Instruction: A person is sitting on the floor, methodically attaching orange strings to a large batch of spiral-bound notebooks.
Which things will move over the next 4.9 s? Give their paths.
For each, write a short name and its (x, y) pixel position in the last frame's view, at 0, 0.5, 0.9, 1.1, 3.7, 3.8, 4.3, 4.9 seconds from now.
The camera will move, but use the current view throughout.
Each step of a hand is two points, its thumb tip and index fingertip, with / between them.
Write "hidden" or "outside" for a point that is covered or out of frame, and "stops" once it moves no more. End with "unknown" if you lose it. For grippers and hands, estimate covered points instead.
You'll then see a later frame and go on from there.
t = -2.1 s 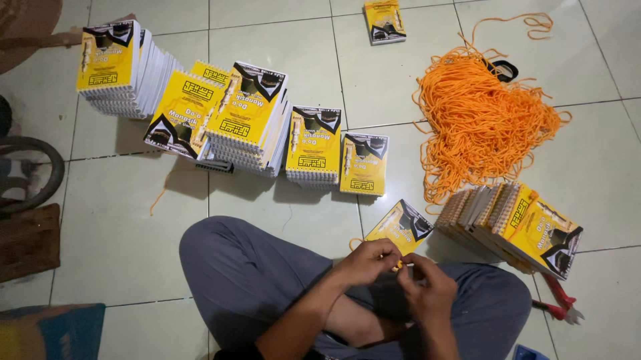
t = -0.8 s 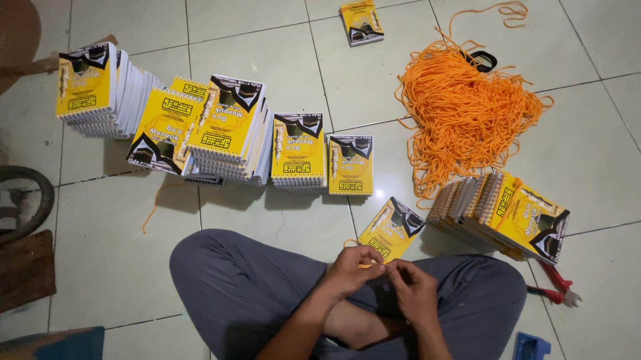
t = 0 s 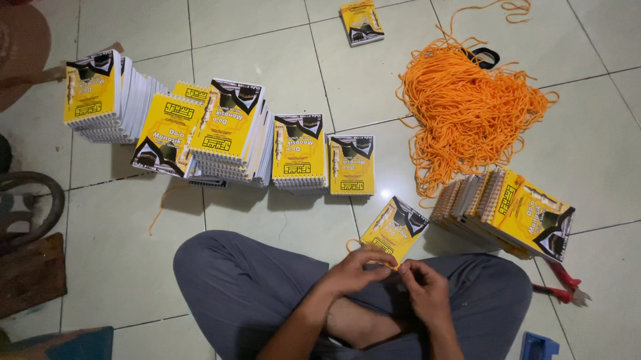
yellow spiral notebook: (395, 229) (395, 229) (395, 229) (395, 229) (347, 262) (419, 359) (396, 212) (442, 268)
orange string: (391, 267) (386, 270) (374, 271) (377, 270) hidden (466, 279) (425, 229) (497, 259)
left hand: (390, 277)/(397, 269) (388, 274)/(390, 274) (385, 280)/(384, 278) (388, 278)/(371, 283) (409, 336)/(398, 319) outside (406, 209)/(384, 198) (487, 264)/(478, 263)
right hand: (403, 274)/(402, 275) (394, 279)/(392, 282) stops

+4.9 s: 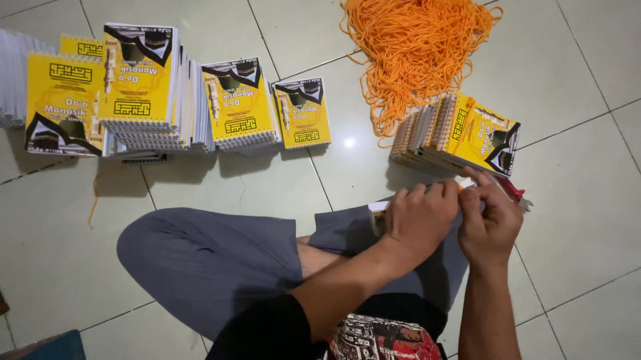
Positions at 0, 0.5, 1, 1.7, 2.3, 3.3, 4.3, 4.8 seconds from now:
yellow spiral notebook: (411, 205) (434, 270) (432, 263) (424, 267) (428, 264) (425, 265) (425, 260) (420, 259)
orange string: (462, 187) (455, 197) (450, 205) (446, 217) (443, 225) (434, 230) (443, 222) (445, 214)
left hand: (453, 194)/(445, 195) (435, 232)/(441, 203) (435, 223)/(441, 216) (429, 233)/(431, 220) (427, 233)/(432, 224) (427, 229)/(432, 222) (437, 217)/(437, 218) (438, 219)/(437, 219)
right hand: (476, 187)/(465, 203) (449, 215)/(450, 217) (452, 221)/(454, 215) (436, 238)/(439, 224) (439, 235)/(443, 230) (442, 223)/(441, 226) (451, 223)/(448, 219) (448, 221)/(449, 220)

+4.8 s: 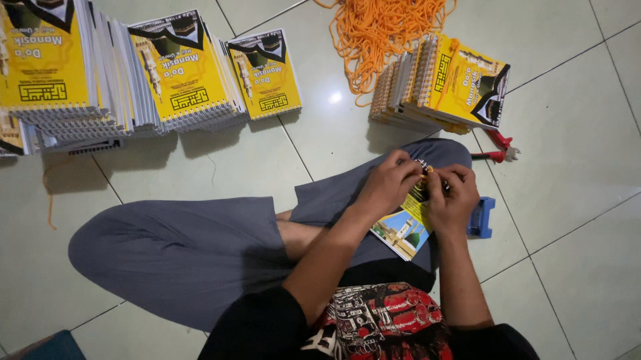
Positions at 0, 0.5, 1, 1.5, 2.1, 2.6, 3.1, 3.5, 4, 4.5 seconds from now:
yellow spiral notebook: (406, 222) (406, 223) (399, 218) (401, 202) (462, 80) (470, 78) (469, 80) (472, 69) stops
orange string: (429, 173) (418, 185) (417, 185) (415, 184) (441, 71) (453, 60) hidden hidden hidden hidden
left hand: (422, 179)/(421, 179) (418, 181)/(413, 180) (411, 184)/(397, 162) (390, 188)/(383, 162) (346, 187)/(342, 175) (358, 187)/(350, 174) (432, 118)/(411, 73) (405, 124)/(403, 68) (391, 120)/(383, 68) (398, 128)/(394, 69)
right hand: (432, 180)/(434, 179) (424, 181)/(425, 180) (418, 185)/(420, 177) (410, 218)/(423, 190) (441, 118)/(458, 83) (439, 127)/(472, 81) (469, 104)/(512, 84) (472, 93)/(510, 75) stops

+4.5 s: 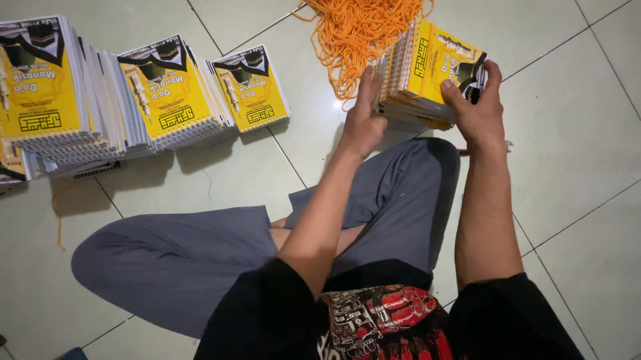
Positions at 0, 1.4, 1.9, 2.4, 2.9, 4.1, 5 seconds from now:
orange string: hidden hidden hidden (342, 68) (328, 171) (312, 222) (347, 211)
left hand: (381, 129)/(371, 71) (381, 119)/(371, 57) (339, 96)/(349, 67) (333, 97)/(339, 88) (326, 214)/(325, 219) (235, 222)/(234, 231) (272, 146)/(269, 102)
right hand: (446, 90)/(485, 69) (450, 79)/(492, 64) (531, 105)/(496, 98) (505, 138)/(481, 136) (328, 216)/(324, 202) (512, 217)/(529, 206) (364, 196)/(366, 185)

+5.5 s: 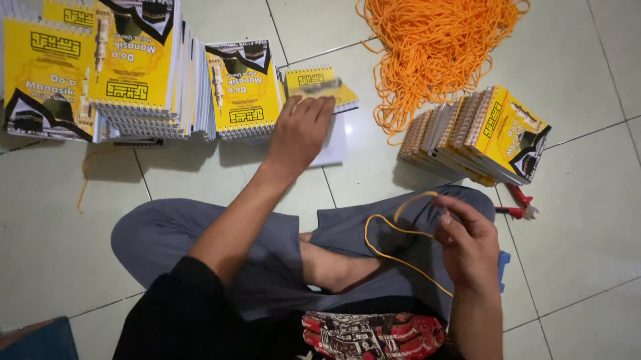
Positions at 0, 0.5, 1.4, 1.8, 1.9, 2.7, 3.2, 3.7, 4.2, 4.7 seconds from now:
orange string: (386, 240) (366, 216) (378, 258) (392, 210) (384, 214) (384, 220) (381, 242) (369, 225) (361, 217) (357, 223)
yellow spiral notebook: (322, 100) (319, 97) (338, 181) (318, 207) (320, 217) (325, 226) (328, 230) stops
yellow spiral notebook: (329, 142) (311, 153) stops
left hand: (328, 120)/(335, 107) (321, 112)/(323, 97) (317, 178)/(320, 146) (299, 183)/(314, 163) (302, 190)/(321, 171) (311, 203)/(329, 181) (313, 206)/(330, 181) (312, 212)/(330, 187) (312, 213)/(331, 185) (317, 212)/(334, 189)
right hand: (442, 224)/(441, 207) (386, 173)/(388, 158) (356, 209)/(361, 183) (418, 178)/(417, 151) (410, 183)/(411, 163) (405, 196)/(415, 191) (399, 239)/(407, 231) (383, 221)/(385, 218) (376, 218)/(383, 217) (373, 228)/(380, 232)

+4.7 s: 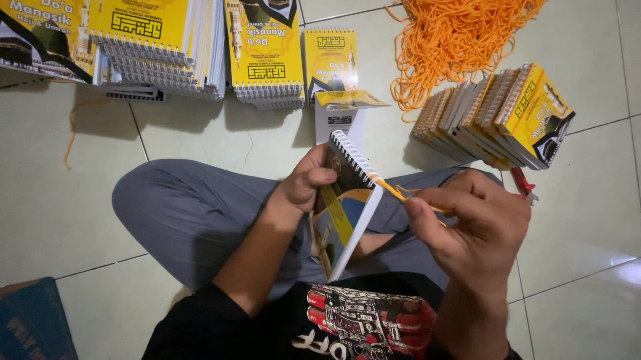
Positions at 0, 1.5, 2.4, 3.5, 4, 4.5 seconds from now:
orange string: (394, 191) (388, 163) (414, 178) (414, 198) (368, 202) (323, 206)
yellow spiral notebook: (347, 204) (365, 189) (367, 186) (377, 176) (398, 142) (398, 153)
left hand: (337, 181)/(355, 159) (365, 179)/(370, 147) (362, 176)/(365, 159) (352, 151)/(377, 144) unknown
right hand: (413, 196)/(418, 202) (371, 217)/(395, 163) (421, 183)/(427, 179) (386, 193)/(394, 175) (416, 169)/(408, 161) (424, 241)/(441, 244)

